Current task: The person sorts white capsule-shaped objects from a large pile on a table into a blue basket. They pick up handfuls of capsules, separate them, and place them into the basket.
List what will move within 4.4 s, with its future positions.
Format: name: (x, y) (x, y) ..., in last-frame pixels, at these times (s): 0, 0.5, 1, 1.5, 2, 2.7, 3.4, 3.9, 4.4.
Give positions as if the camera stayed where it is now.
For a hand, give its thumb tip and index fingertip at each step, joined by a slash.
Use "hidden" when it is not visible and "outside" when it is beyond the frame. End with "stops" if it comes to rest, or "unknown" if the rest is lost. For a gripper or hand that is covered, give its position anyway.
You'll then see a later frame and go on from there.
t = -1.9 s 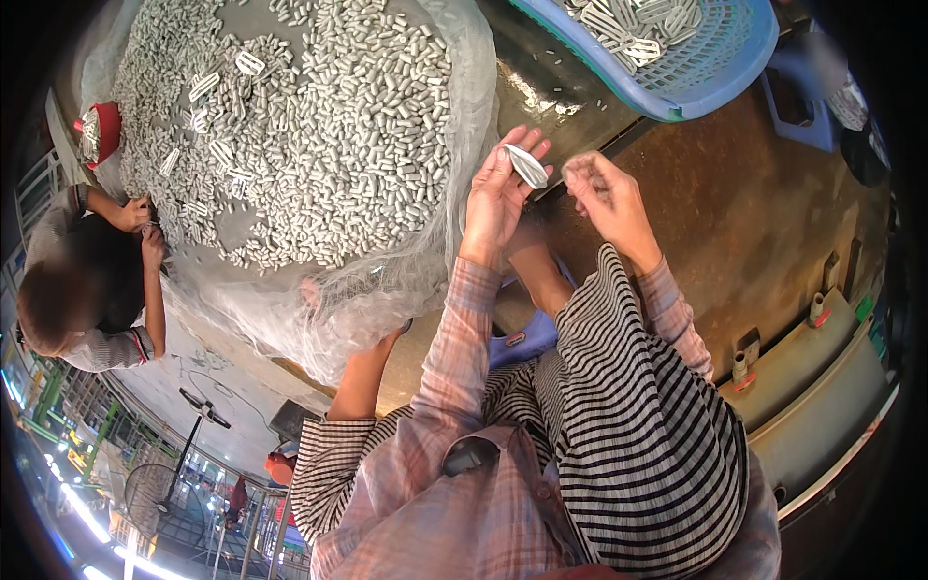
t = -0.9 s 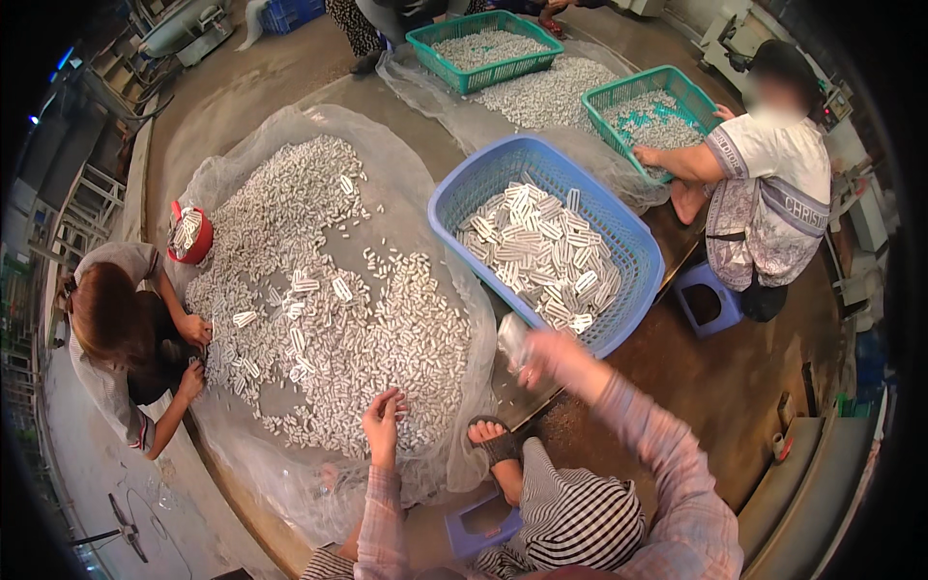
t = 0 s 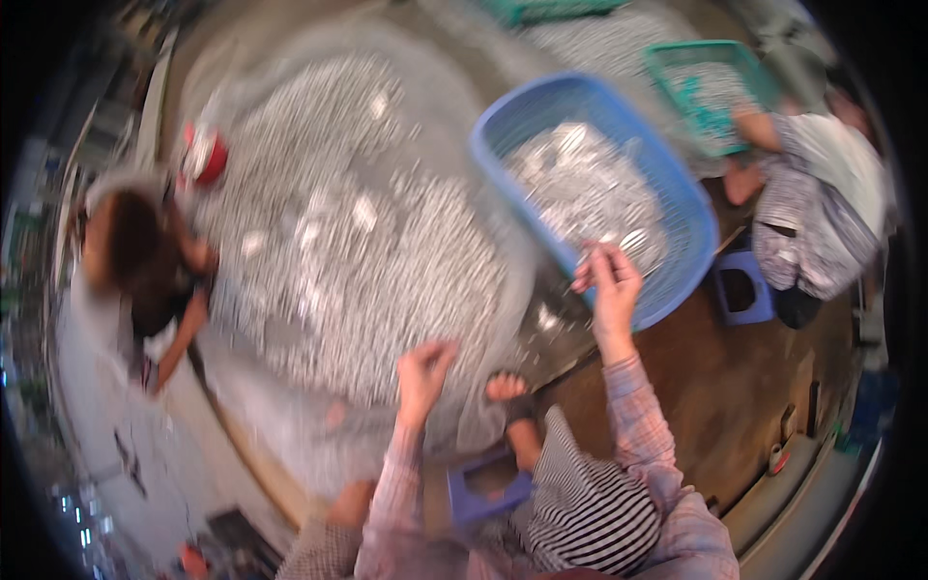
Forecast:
handful of white capsule pellets: hidden hidden (364, 262) (391, 298) hidden hidden hidden hidden hidden
silver slotted buckle: hidden hidden hidden (351, 277) (352, 332) (362, 334) (373, 336) hidden hidden
silver slotted buckle: hidden hidden hidden hidden (461, 252) (431, 285) (411, 361) (388, 451) hidden
left hand: (454, 350)/(451, 344) (313, 247)/(295, 243) (318, 272)/(305, 278) (342, 300)/(354, 286) (342, 337)/(344, 329) (413, 270)/(397, 257) (357, 318)/(367, 309) (445, 335)/(434, 322) (383, 324)/(364, 324)
right hand: (598, 251)/(587, 244) (530, 321)/(524, 318) (378, 204)/(388, 188) (386, 262)/(379, 263) (451, 253)/(451, 248) (425, 284)/(432, 278) (433, 423)/(424, 407) (421, 470)/(401, 451) (482, 380)/(473, 344)

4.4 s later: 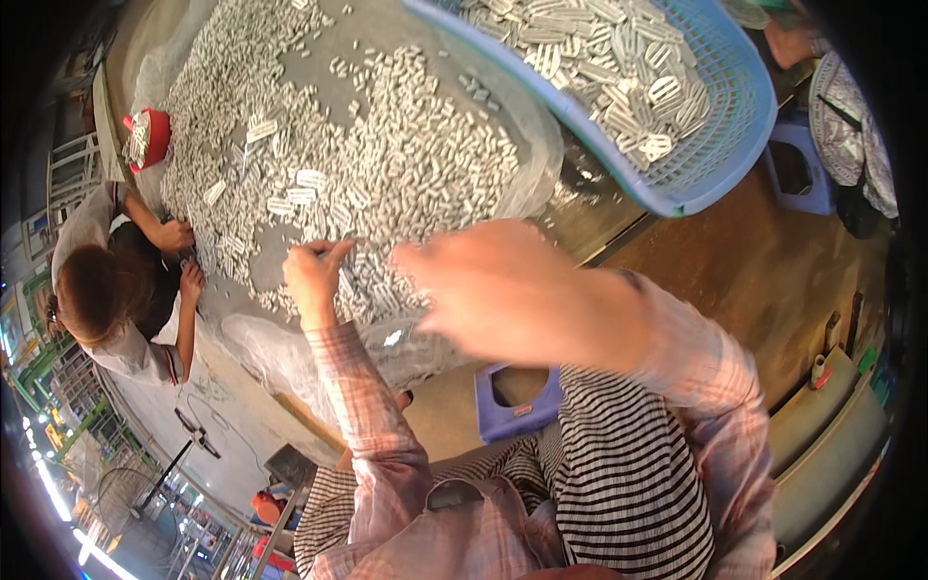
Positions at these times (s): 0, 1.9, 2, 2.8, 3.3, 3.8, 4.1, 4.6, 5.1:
silver slotted buckle: hidden (570, 212) (570, 212) (569, 210) (596, 213) (582, 201) (572, 193) (590, 206) (566, 215)
silver slotted buckle: hidden (592, 224) (591, 223) (579, 218) (792, 335) (655, 125) hidden hidden hidden
silver slotted buckle: hidden hidden hidden hidden hidden hidden (655, 92) (659, 113) (697, 145)
left hand: (354, 239)/(336, 244) (565, 208)/(562, 199) (565, 208)/(562, 198) (573, 206)/(569, 194) (586, 218)/(589, 194) (497, 203)/(503, 179) (562, 205)/(574, 185) (589, 203)/(589, 189) (559, 207)/(556, 200)
right hand: (438, 320)/(419, 268) (595, 232)/(602, 230) (594, 232)/(601, 230) (590, 237)/(592, 227) (751, 293)/(765, 274) (657, 137)/(667, 121) (642, 124)/(657, 95) (640, 134)/(641, 118) (663, 149)/(668, 139)

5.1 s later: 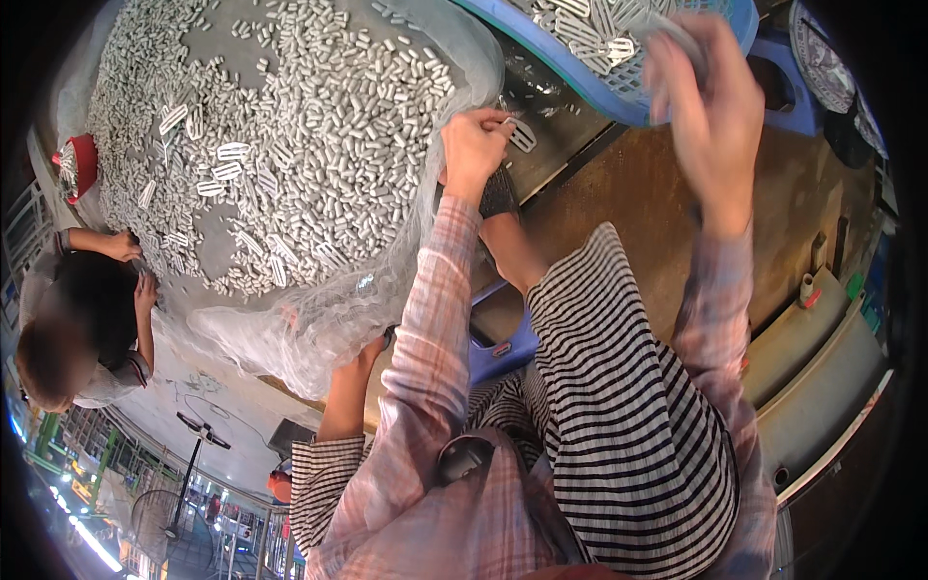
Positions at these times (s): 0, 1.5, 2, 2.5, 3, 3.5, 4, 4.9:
silver slotted buckle: (518, 133) (517, 125) (517, 124) (515, 134) (517, 132) (530, 123) (524, 136) outside
silver slotted buckle: (671, 41) (527, 132) (527, 131) (561, 143) (546, 133) (575, 129) (541, 139) hidden
left hand: (508, 126)/(504, 119) (511, 114)/(503, 111) (510, 119)/(504, 113) (499, 140)/(513, 119) (501, 140)/(512, 127) (528, 134)/(524, 115) (519, 129)/(512, 122) (666, 46)/outside
right hand: (628, 45)/(633, 35) (544, 160)/(541, 139) (537, 158)/(540, 141) (561, 150)/(568, 147) (546, 143)/(553, 138) (571, 137)/(577, 133) (546, 150)/(556, 148) (786, 62)/(784, 46)

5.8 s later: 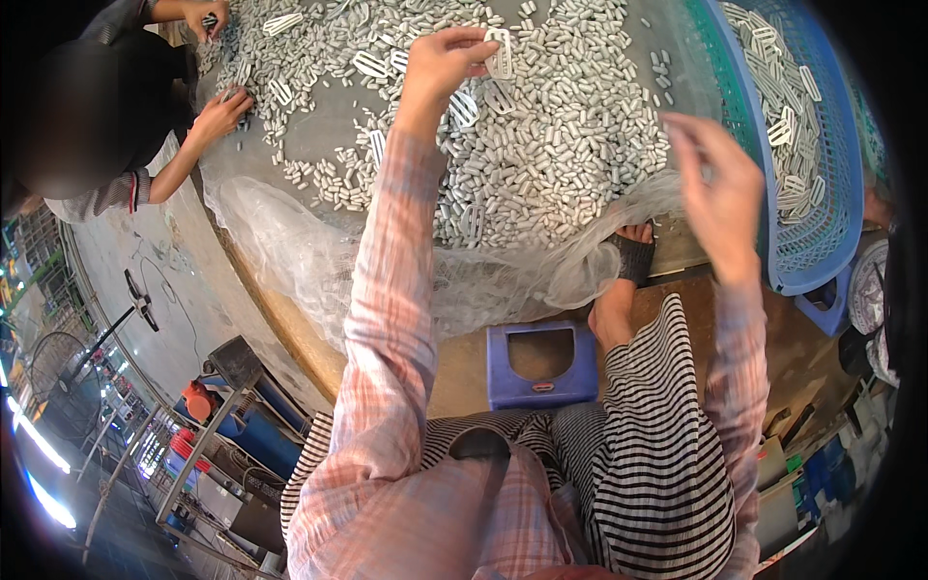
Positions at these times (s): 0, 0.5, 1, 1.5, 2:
silver slotted buckle: (499, 54) (459, 77) (686, 254) (672, 229) (674, 229)
silver slotted buckle: hidden (496, 76) (720, 271) (681, 257) (676, 249)
left hand: (500, 45)/(490, 29) (457, 80)/(448, 63) (683, 246)/(679, 236) (671, 226)/(667, 212) (672, 228)/(670, 216)
right hand: (683, 134)/(675, 121) (521, 85)/(526, 85) (711, 269)/(714, 266) (679, 264)/(682, 271) (673, 263)/(679, 266)

